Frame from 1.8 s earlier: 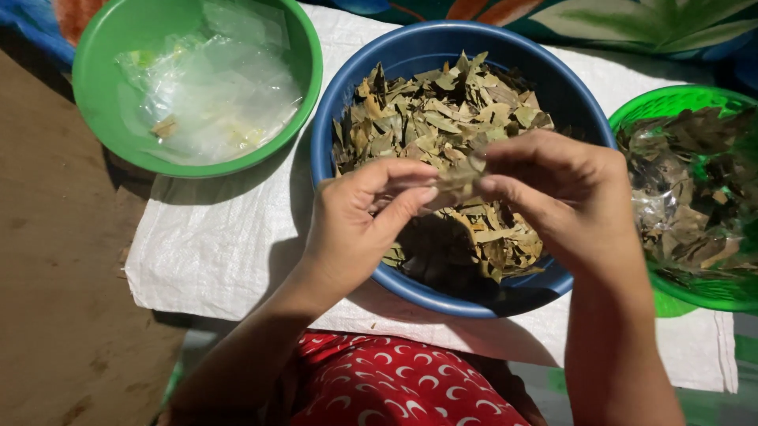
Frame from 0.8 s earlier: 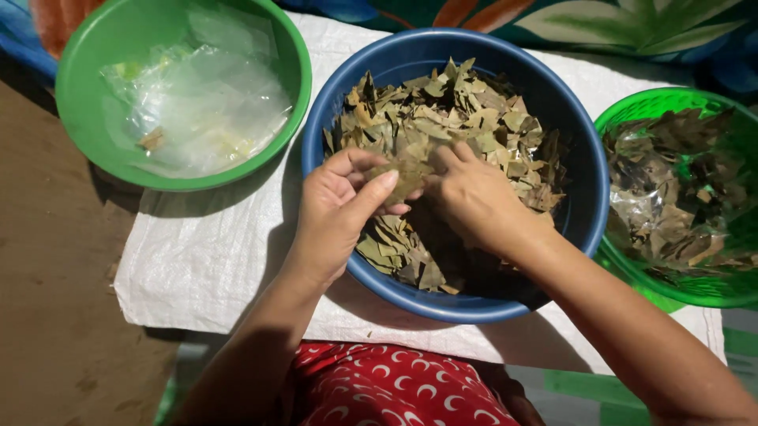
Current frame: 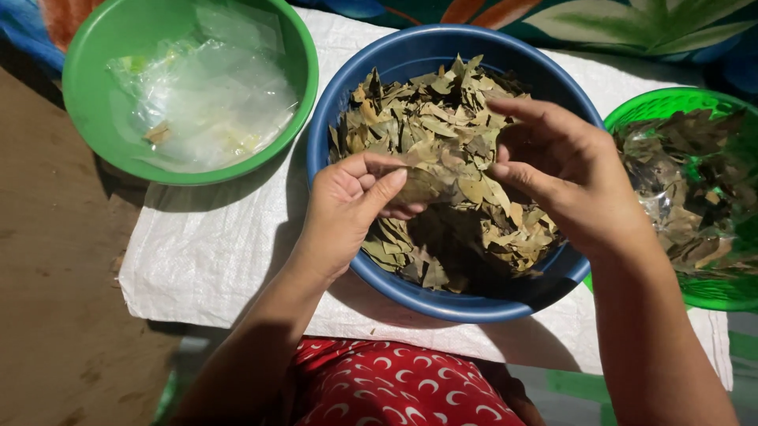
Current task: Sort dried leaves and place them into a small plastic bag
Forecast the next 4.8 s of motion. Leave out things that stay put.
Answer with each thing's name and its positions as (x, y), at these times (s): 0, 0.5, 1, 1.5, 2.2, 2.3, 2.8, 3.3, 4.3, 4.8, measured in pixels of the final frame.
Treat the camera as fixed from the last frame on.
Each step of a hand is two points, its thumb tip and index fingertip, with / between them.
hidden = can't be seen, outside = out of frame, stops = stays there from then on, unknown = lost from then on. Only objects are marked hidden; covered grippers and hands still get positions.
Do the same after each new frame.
small clear plastic bag: (426, 180) (459, 216) (471, 207) (450, 197) (444, 192) (444, 192) (442, 197) (439, 195) (420, 167) (424, 174)
dark olive dried leaf piece: hidden hidden hidden hidden (523, 155) (505, 167) (487, 197) (449, 189) hidden hidden
olive green dried leaf: hidden hidden hidden hidden hidden hidden hidden hidden (482, 186) (485, 147)
left hand: (405, 180)/(410, 167) (446, 211)/(451, 202) (456, 205)/(460, 191) (443, 192)/(445, 183) (426, 187)/(426, 181) (427, 185)/(426, 181) (422, 193)/(424, 183) (438, 207)/(439, 184) (402, 171)/(402, 159) (409, 174)/(409, 162)
right hand: (493, 169)/(488, 104) (460, 180)/(485, 162) (458, 181)/(468, 174) (472, 183)/(472, 174) (536, 148)/(569, 147) (521, 158)/(545, 160) (503, 191)/(517, 180) (457, 192)/(485, 185) (481, 193)/(484, 185) (500, 140)/(512, 130)

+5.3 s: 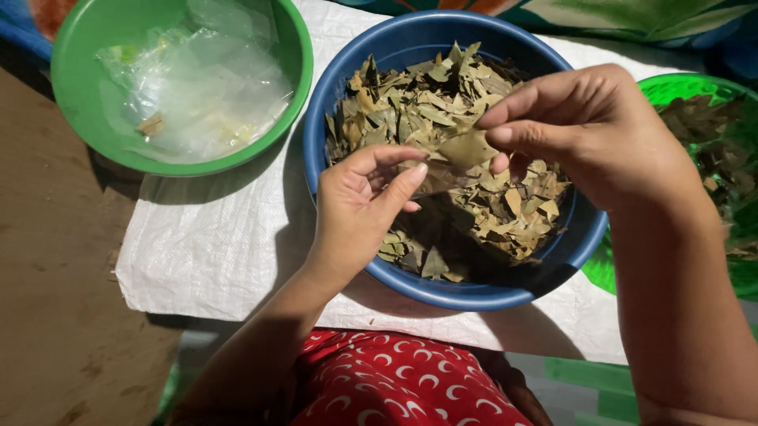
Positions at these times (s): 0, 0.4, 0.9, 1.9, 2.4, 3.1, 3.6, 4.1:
small clear plastic bag: (434, 175) (436, 171) (427, 171) (441, 170) (455, 178) (457, 189) (453, 191) (450, 199)
olive green dried leaf: (468, 148) (449, 154) (427, 161) hidden hidden hidden hidden hidden
small dark dried leaf: hidden hidden hidden (503, 155) (502, 165) (495, 177) (475, 185) (460, 191)
left hand: (423, 174)/(424, 155) (432, 189)/(427, 146) (419, 175)/(417, 154) (422, 175)/(421, 154) (437, 187)/(436, 165) (440, 191)/(442, 171) (439, 194)/(442, 174) (455, 213)/(459, 181)
right hand: (493, 140)/(485, 124) (470, 157)/(480, 144) (463, 166)/(446, 163) (520, 164)/(510, 146) (516, 168)/(509, 164) (515, 176)/(509, 176) (492, 184)/(487, 186) (476, 192)/(489, 141)

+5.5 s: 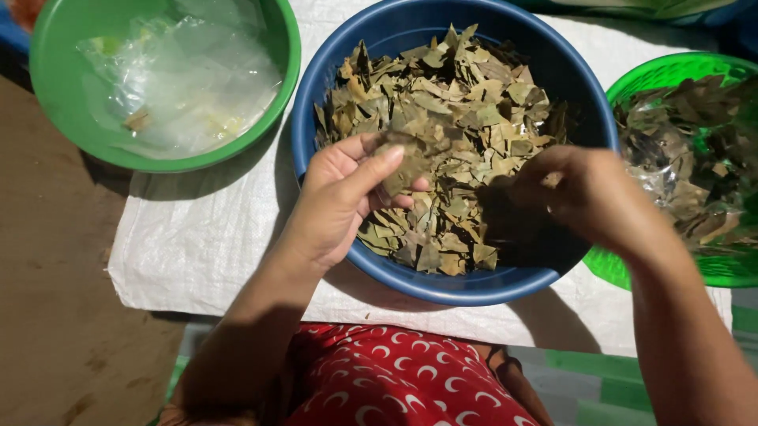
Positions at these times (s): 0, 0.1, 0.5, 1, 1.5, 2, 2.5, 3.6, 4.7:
small clear plastic bag: (411, 154) (412, 154) (433, 162) (446, 187) (441, 181) (430, 184) (440, 196) (419, 174) (443, 214)
green oval dried leaf: (502, 187) (528, 153) (513, 131) (489, 173) (461, 166) (452, 172) (448, 191) hidden hidden
left hand: (402, 156)/(413, 141) (401, 154)/(414, 141) (422, 169)/(431, 156) (440, 190)/(447, 174) (449, 196)/(453, 168) (436, 189)/(452, 167) (458, 220)/(466, 183) (414, 181)/(419, 177) (442, 227)/(460, 194)
right hand: (524, 202)/(514, 190) (547, 175)/(538, 164) (540, 151)/(542, 126) (526, 179)/(511, 171) (489, 166)/(482, 153) (482, 159)/(488, 164) (476, 193)/(471, 140) (465, 230)/(459, 225) (502, 189)/(512, 178)

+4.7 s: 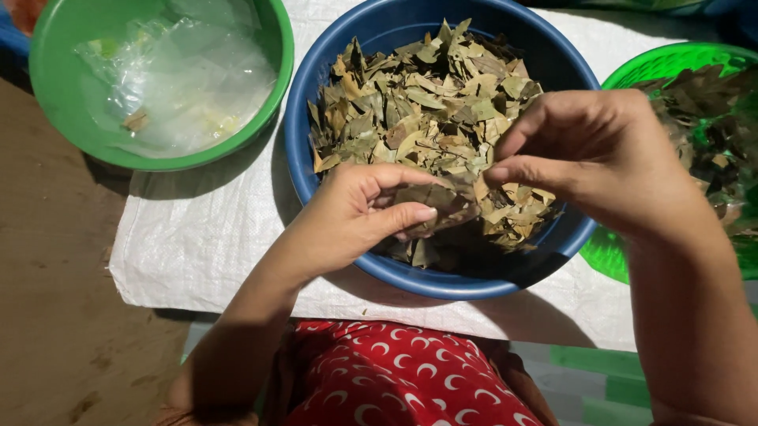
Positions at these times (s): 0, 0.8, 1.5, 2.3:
brown dried leaf: (481, 185) (458, 183) (437, 186) hidden
left hand: (432, 218)/(450, 185) (432, 201)/(446, 180) (445, 214)/(447, 178) (449, 235)/(455, 201)
right hand: (490, 178)/(500, 167) (472, 192)/(459, 173) (462, 188)/(454, 123) (447, 216)/(439, 207)

